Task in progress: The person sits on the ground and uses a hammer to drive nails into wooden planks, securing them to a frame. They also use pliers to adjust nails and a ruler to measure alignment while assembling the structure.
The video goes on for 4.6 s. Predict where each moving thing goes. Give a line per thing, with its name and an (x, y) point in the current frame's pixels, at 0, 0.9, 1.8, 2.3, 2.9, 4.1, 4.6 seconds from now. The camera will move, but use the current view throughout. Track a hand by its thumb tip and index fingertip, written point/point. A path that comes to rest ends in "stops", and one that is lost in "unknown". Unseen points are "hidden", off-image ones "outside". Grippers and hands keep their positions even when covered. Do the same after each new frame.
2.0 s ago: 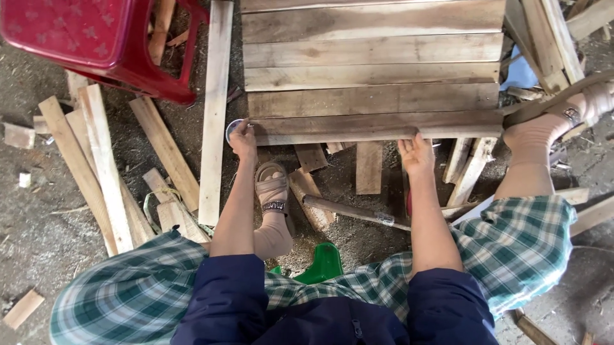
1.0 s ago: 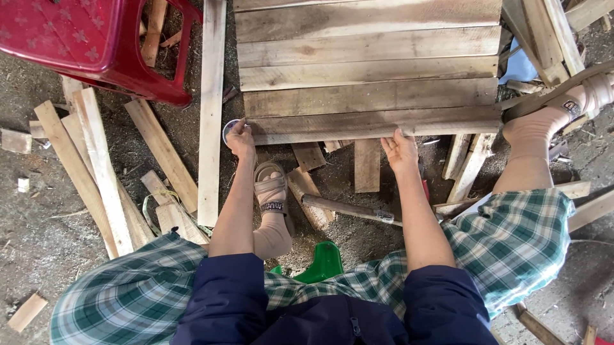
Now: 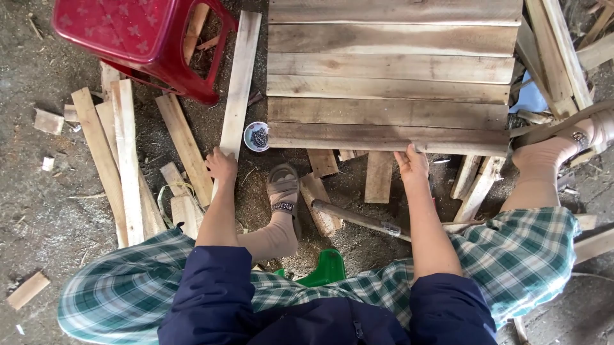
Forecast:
long pale wooden plank: (236, 107) (263, 104) (250, 96) (260, 97) (262, 99) stops
left hand: (233, 153)/(217, 151) (265, 136)/(260, 125) (252, 125)/(248, 115) (262, 130)/(259, 119) stops

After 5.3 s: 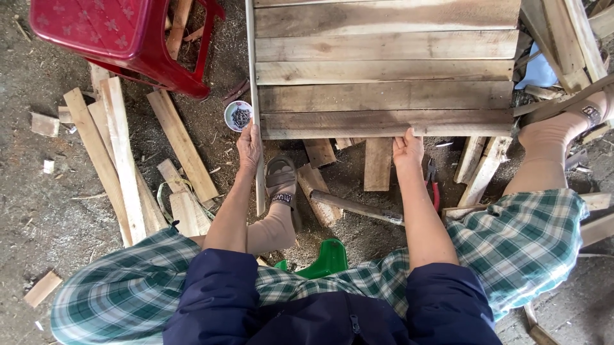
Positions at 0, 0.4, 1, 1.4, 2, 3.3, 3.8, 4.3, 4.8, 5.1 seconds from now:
long pale wooden plank: (254, 98) (254, 99) (242, 98) (224, 99) (207, 120) stops
left hand: (256, 126)/(255, 116) (255, 125)/(254, 116) (248, 123)/(246, 112) (233, 142)/(223, 131) (208, 148)/(198, 136) (245, 114)/(238, 113) (239, 114)/(237, 112) (239, 110)/(238, 105) (242, 112)/(239, 110) (242, 113)/(236, 111)

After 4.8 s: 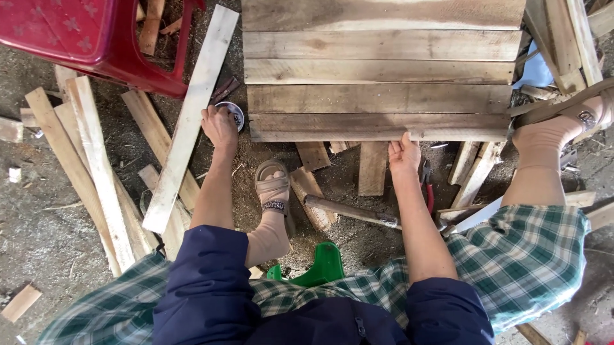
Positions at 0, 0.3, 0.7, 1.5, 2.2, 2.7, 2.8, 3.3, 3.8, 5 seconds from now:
small bowl of nails: (228, 117) (228, 117) (228, 117) (229, 121) (248, 104) (381, 100) (385, 101) stops
left hand: (233, 116)/(229, 113) (233, 115)/(227, 114) (229, 114)/(227, 115) (223, 113)/(220, 110) (234, 117)/(230, 106) (359, 101)/(364, 89) (364, 101)/(367, 89) (373, 101)/(393, 96) (370, 101)/(388, 92) (379, 103)/(382, 99)
right hand: (410, 131)/(415, 130) (410, 133)/(414, 131) (410, 133)/(415, 131) (411, 134)/(416, 132) (413, 137)/(417, 136) (406, 139)/(411, 137) stops

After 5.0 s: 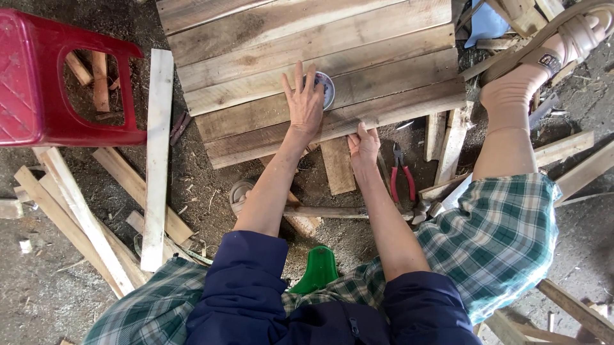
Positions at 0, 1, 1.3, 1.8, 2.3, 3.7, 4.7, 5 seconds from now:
small bowl of nails: (317, 91) (317, 91) (317, 91) (317, 91) (317, 91) (317, 91) (315, 89) (273, 99)
left hand: (316, 94)/(317, 90) (308, 87)/(305, 82) (313, 94)/(310, 84) (311, 89)/(309, 82) (308, 84)/(305, 82) (296, 90)/(299, 87) (307, 107)/(305, 107) (266, 117)/(266, 116)

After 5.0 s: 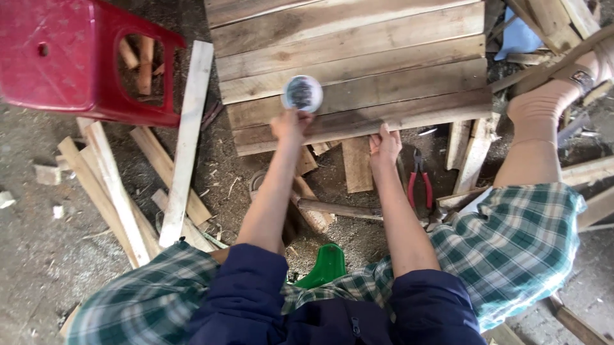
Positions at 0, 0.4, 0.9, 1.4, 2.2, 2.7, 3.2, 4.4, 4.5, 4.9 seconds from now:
small bowl of nails: (302, 95) (205, 159) (213, 167) stops
left hand: (292, 112)/(292, 111) (205, 168)/(200, 170) (207, 180)/(204, 184) (270, 136)/(264, 132) (353, 129)/(352, 126) (358, 135)/(359, 133) (359, 136)/(358, 135) (358, 125)/(356, 125) stops

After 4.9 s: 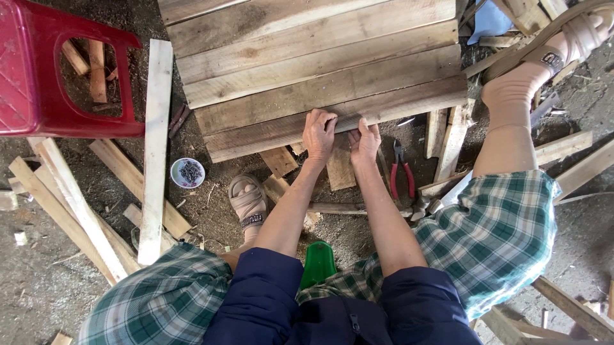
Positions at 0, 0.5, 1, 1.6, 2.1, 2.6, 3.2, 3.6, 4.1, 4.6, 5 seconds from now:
claw hammer with wooden handle: (344, 208) (344, 208) (344, 208) (344, 208) (358, 211) (353, 223) (383, 194) (383, 185) stops
left hand: (338, 118)/(334, 118) (339, 122)/(336, 123) (339, 124)/(336, 124) (340, 126)/(337, 126) (338, 128)/(334, 129) stops
right hand: (365, 116)/(370, 116) (365, 116)/(371, 114) (364, 116)/(371, 114) (351, 178)/(360, 173) (360, 193)/(351, 205) (348, 207)/(356, 205) (362, 175)/(375, 166) (362, 168)/(376, 164) stops

